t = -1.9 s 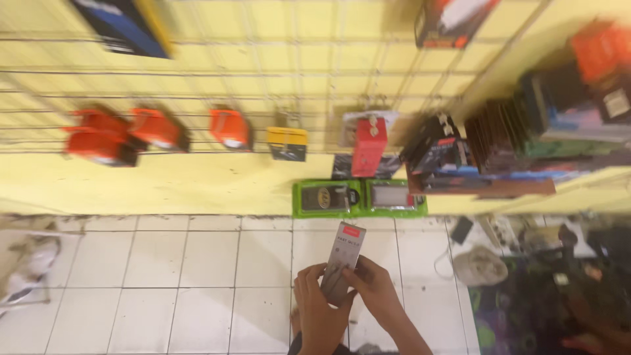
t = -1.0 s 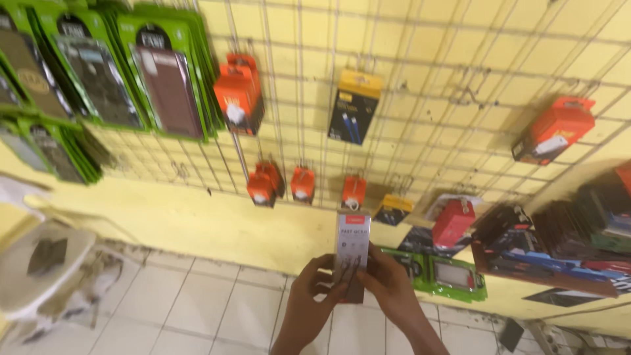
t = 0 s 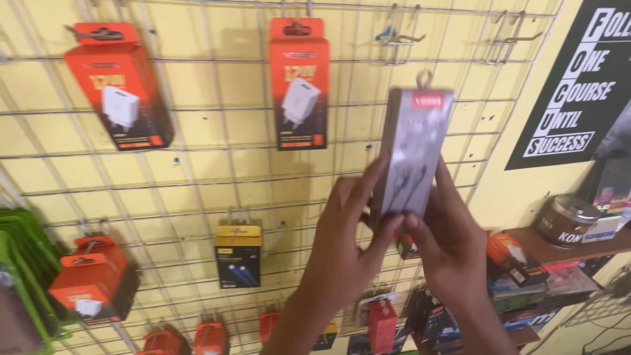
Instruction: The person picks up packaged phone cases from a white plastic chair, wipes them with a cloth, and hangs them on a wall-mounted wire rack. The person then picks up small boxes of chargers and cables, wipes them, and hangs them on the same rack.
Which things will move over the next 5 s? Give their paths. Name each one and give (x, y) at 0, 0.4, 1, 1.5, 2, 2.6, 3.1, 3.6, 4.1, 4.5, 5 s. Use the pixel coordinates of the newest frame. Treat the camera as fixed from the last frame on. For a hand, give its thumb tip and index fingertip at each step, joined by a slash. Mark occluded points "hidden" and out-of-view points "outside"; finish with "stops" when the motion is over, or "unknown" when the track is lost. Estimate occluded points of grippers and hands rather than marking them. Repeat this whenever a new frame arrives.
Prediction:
grey Veger cable box: (412, 158) (425, 102) (400, 131) hidden hidden hidden hidden hidden hidden hidden (467, 132)
left hand: (399, 219)/(381, 155) (400, 156)/(384, 99) (383, 167)/(365, 121) outside outside outside outside/(477, 344) outside outside outside outside/(399, 353)
right hand: (406, 218)/(432, 159) (406, 159)/(425, 105) (395, 168)/(410, 124) outside outside outside (506, 342)/(501, 344) (527, 351)/(525, 354) outside outside outside

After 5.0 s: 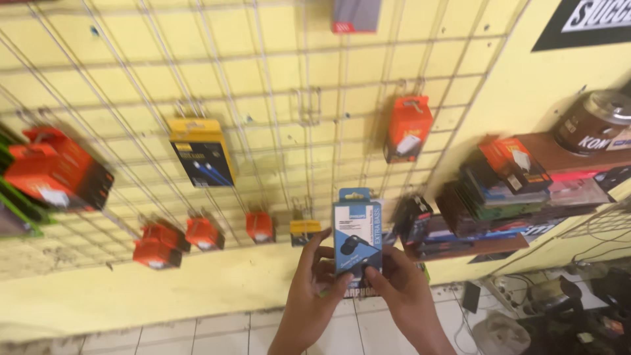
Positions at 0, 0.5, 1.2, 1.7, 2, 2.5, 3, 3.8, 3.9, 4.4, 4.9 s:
blue Philips earphone box: (357, 242) (426, 104) outside outside stops
orange 12W charger box: (515, 165) (515, 165) (515, 165) (515, 165) (515, 165) (515, 165) (504, 151) (454, 188) (433, 219) (383, 257) (407, 214)
left hand: (350, 278)/(329, 232) (401, 168)/(396, 97) outside (473, 116)/(468, 58) (446, 268)/(435, 235) (407, 316)/(391, 295) (516, 185)/(484, 160) (483, 231)/(460, 212) (463, 262)/(436, 236) (403, 330)/(366, 276) (410, 248)/(390, 199)
right hand: (370, 271)/(370, 251) (426, 157)/(471, 103) outside (492, 109)/(507, 66) (480, 252)/(477, 228) (501, 289)/(495, 273) (543, 178)/(539, 162) (504, 239)/(498, 214) (486, 262)/(479, 232) (408, 313)/(414, 264) (421, 244)/(430, 205)

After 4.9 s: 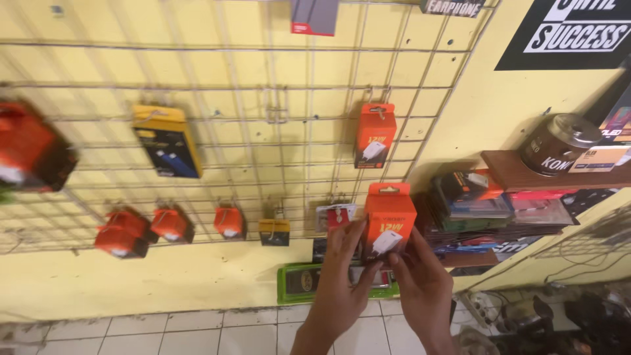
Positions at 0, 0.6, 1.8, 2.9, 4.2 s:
orange 12W charger box: (387, 227) (385, 173) (410, 158) hidden hidden
bunch of green packaged phone cases: (304, 282) (304, 282) (304, 282) (301, 279) (282, 299)
left hand: (380, 261)/(364, 213) (377, 189)/(362, 145) (307, 324)/(308, 315) (291, 289)/(268, 290) (267, 303)/(266, 300)
right hand: (393, 257)/(405, 221) (388, 186)/(398, 158) (359, 328)/(360, 314) (314, 286)/(313, 293) (291, 312)/(287, 314)

